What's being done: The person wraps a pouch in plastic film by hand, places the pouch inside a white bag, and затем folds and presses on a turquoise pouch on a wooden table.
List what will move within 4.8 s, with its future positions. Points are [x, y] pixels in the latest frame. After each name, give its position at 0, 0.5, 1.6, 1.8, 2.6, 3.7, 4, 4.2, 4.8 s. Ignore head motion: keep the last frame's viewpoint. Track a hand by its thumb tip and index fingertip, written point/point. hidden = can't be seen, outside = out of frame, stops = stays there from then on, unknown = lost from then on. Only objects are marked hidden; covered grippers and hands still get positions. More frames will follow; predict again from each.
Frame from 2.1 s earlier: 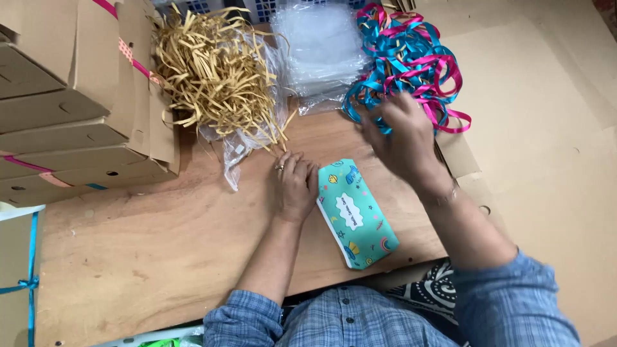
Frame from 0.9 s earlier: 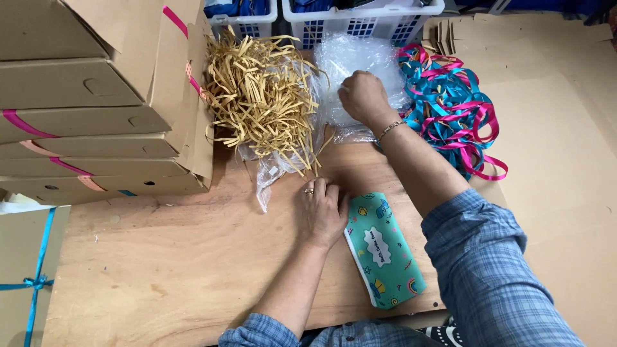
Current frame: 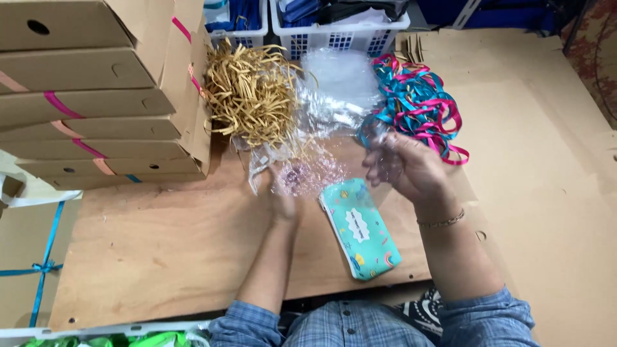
clear plastic sleeve: [328, 164] [340, 222] [329, 245] [328, 238] [324, 229] [317, 206] [304, 208] [288, 209] [230, 263]
left hand: [270, 153]/[289, 149] [303, 197]/[305, 201] [327, 222]/[333, 221] [313, 221]/[322, 221] [261, 204]/[267, 207] [264, 200]/[270, 201] [236, 198]/[243, 198] [210, 196]/[214, 192] [269, 218]/[257, 209]
right hand: [391, 138]/[377, 143] [403, 177]/[385, 183] [329, 241]/[358, 176] [334, 236]/[336, 231] [390, 211]/[388, 201] [377, 207]/[375, 200] [382, 212]/[381, 206] [362, 225]/[361, 220] [300, 281]/[294, 272]

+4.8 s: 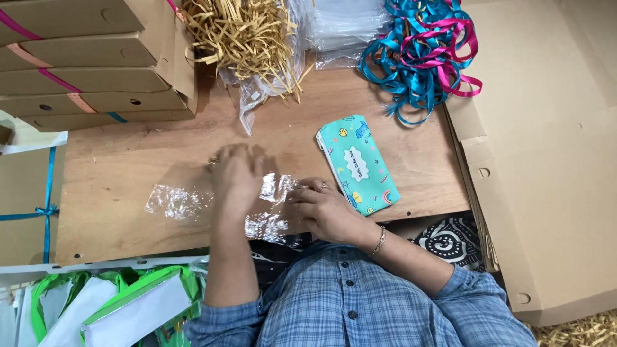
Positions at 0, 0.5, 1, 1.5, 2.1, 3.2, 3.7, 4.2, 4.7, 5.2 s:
turquoise patterned zipper pouch: [358, 165] [354, 166] [355, 157] [346, 169] [370, 160] [371, 164] [371, 164] [371, 164] [364, 170] [339, 195]
clear plastic sleeve: [224, 200] [241, 194] [233, 185] [233, 185] [232, 181] [246, 176] [248, 186] [222, 164] [232, 198] [241, 167]
left hand: [263, 159]/[250, 150] [284, 162]/[250, 141] [277, 139]/[276, 135] [315, 148]/[314, 146] [307, 207]/[281, 181] [296, 170]/[296, 165] [298, 187]/[295, 165] [269, 171]/[264, 169] [271, 161]/[278, 149] [279, 154]/[284, 143]
right hand: [295, 218]/[289, 209] [357, 170]/[375, 133] [362, 159]/[363, 145] [358, 170]/[355, 152] [385, 157]/[384, 142] [308, 185]/[303, 167] [307, 177]/[301, 171] [344, 164]/[358, 144] [375, 169]/[377, 161] [352, 196]/[345, 162]

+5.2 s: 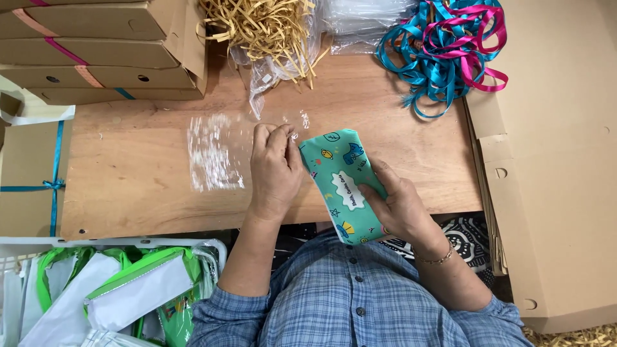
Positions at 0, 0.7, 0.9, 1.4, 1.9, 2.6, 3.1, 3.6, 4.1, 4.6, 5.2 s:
turquoise patterned zipper pouch: [347, 187] [341, 195] [342, 195] [344, 177] [358, 161] [356, 141] [347, 155] [345, 172] [345, 164] [353, 183] [335, 165]
clear plastic sleeve: [248, 151] [275, 109] [280, 112] [299, 102] [335, 93] [356, 123] [343, 151] [341, 170] [342, 164] [355, 180] [338, 157]
left hand: [288, 140]/[293, 129] [311, 139]/[317, 129] [319, 142]/[322, 132] [345, 165]/[351, 156] [327, 139]/[282, 118] [333, 154]/[325, 149] [359, 224]/[347, 222] [354, 164]/[339, 135] [346, 157]/[319, 128] [364, 182]/[367, 113] [335, 114]/[339, 118]
right hand: [360, 188]/[356, 153] [348, 192]/[334, 163] [348, 193]/[332, 166] [353, 174]/[365, 120] [371, 162]/[375, 146] [369, 154]/[370, 151] [379, 162]/[371, 148] [403, 163]/[414, 173] [398, 157]/[401, 156] [371, 146]/[371, 137] [375, 129]/[374, 125]

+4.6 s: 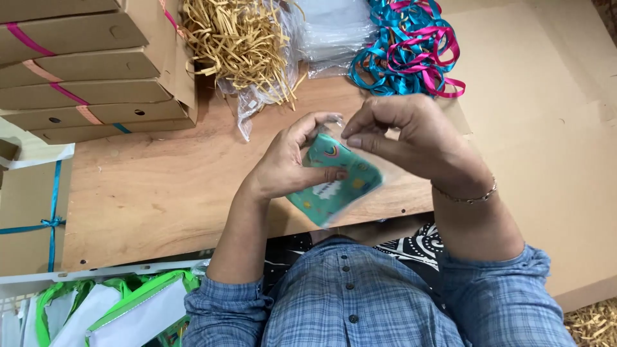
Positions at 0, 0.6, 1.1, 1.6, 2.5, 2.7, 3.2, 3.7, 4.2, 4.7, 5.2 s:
turquoise patterned zipper pouch: [334, 179] [318, 166] [332, 141] [333, 180] [345, 126] [367, 76] [345, 152] [341, 149] [346, 145] [346, 143] [341, 140]
clear plastic sleeve: [334, 173] [320, 156] [335, 136] [336, 164] [350, 118] [372, 75] [347, 152] [341, 149] [346, 145] [348, 143] [342, 141]
left hand: [346, 181]/[341, 121] [313, 122]/[317, 126] [326, 113]/[324, 114] [309, 90]/[322, 104] [353, 93]/[348, 78] [359, 75]/[357, 73] [331, 200]/[330, 203] [331, 186]/[330, 189] [332, 179]/[325, 177] [329, 174]/[331, 158] [328, 175]/[328, 159]
right hand: [345, 145]/[345, 137] [350, 133]/[348, 130] [372, 108]/[372, 119] [379, 120]/[378, 133] [402, 76]/[396, 84] [409, 65]/[400, 64] [374, 189]/[374, 190] [372, 173]/[371, 174] [375, 166]/[379, 166] [372, 177]/[380, 159] [343, 188]/[355, 156]

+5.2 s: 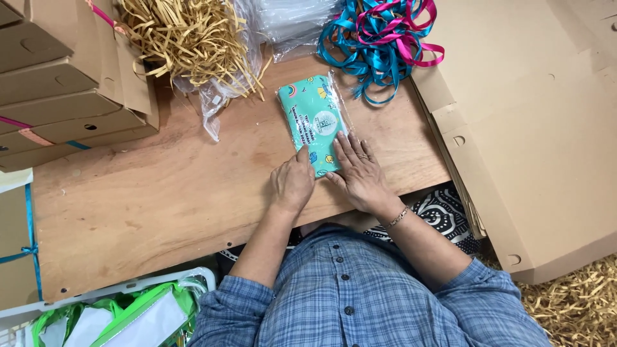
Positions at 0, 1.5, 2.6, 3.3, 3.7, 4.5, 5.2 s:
turquoise patterned zipper pouch: [316, 126] [316, 126] [316, 126] [316, 126] [316, 126] [316, 126] [320, 86]
clear plastic sleeve: [318, 126] [317, 126] [317, 126] [317, 126] [317, 126] [317, 126] [321, 86]
left hand: [307, 165]/[306, 148] [331, 129]/[314, 104] [324, 131]/[313, 107] [324, 132]/[314, 107] [308, 117]/[309, 105] [320, 114]/[303, 90] [254, 94]/[265, 82]
right hand: [325, 177]/[334, 141] [322, 124]/[321, 98] [317, 126]/[318, 103] [316, 126]/[318, 104] [322, 114]/[326, 89] [310, 115]/[313, 88] [340, 71]/[341, 71]

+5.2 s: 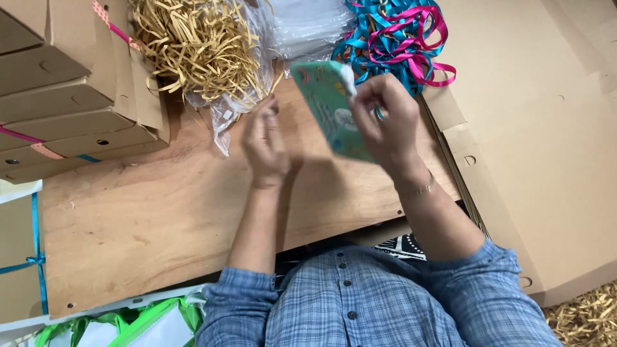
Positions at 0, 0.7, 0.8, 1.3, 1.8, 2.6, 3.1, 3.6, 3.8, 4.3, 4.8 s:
turquoise patterned zipper pouch: [335, 112] [312, 170] [311, 170] [307, 171] [267, 190] [119, 194] [127, 186] stops
clear plastic sleeve: [336, 112] [312, 172] [311, 172] [308, 173] [267, 193] [121, 197] [128, 188] stops
left hand: [267, 114]/[278, 102] [295, 171]/[283, 149] [301, 171]/[282, 149] [260, 165]/[254, 165] [223, 181]/[210, 170] [136, 168]/[90, 179] [193, 162]/[145, 168] [181, 163]/[137, 180] [185, 164]/[135, 185] [232, 195]/[175, 178] outside
right hand: [354, 95]/[355, 96] [293, 214]/[302, 172] [299, 207]/[309, 168] [354, 171]/[367, 158] [325, 192]/[326, 181] [226, 199]/[217, 188] [242, 213]/[237, 203] [255, 216]/[249, 208] [259, 218]/[254, 209] [249, 237]/[247, 228] [222, 300]/[216, 291]

